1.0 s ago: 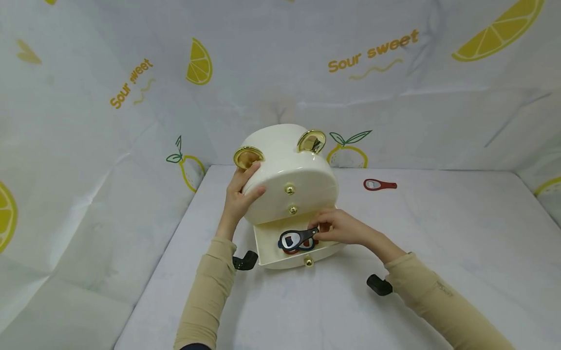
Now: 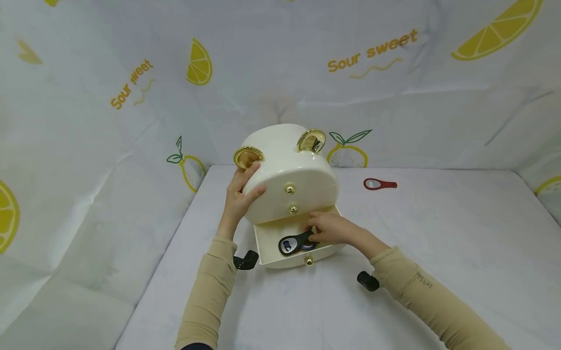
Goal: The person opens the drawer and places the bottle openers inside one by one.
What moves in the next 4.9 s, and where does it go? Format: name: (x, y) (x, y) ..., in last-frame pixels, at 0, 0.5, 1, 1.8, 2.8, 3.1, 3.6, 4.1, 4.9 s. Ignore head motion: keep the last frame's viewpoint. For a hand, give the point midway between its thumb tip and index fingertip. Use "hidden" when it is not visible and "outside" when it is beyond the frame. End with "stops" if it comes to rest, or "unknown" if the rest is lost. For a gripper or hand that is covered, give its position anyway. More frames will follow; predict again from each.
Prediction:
red bottle opener: (380, 184) (380, 184) (380, 184) hidden (378, 184) (378, 184) (377, 189) (377, 195) (376, 201)
right hand: (314, 238) (314, 237) (318, 233) (366, 187) (391, 190) (391, 190) (394, 194) (396, 202) (395, 207)

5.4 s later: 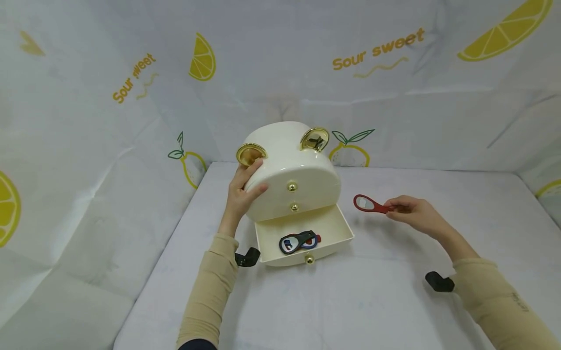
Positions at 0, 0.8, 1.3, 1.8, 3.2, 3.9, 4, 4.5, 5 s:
red bottle opener: (372, 205) (326, 218) (306, 228) (303, 232) stops
right hand: (394, 212) (348, 221) (328, 230) (324, 234) (318, 243) (320, 264) stops

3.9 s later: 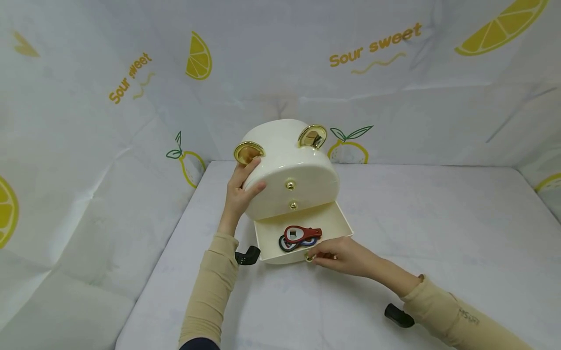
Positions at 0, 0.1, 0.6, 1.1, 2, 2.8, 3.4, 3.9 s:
black bottle opener: (291, 243) (291, 243) (291, 243) (291, 240) (282, 220) hidden hidden hidden
red bottle opener: (302, 233) (302, 233) (302, 233) (302, 231) (296, 216) hidden hidden hidden
cream drawer with gold knob: (303, 238) (303, 238) (303, 238) (303, 236) (297, 223) (293, 217) stops
right hand: (319, 262) (319, 263) (317, 262) (317, 259) (306, 235) (300, 224) stops

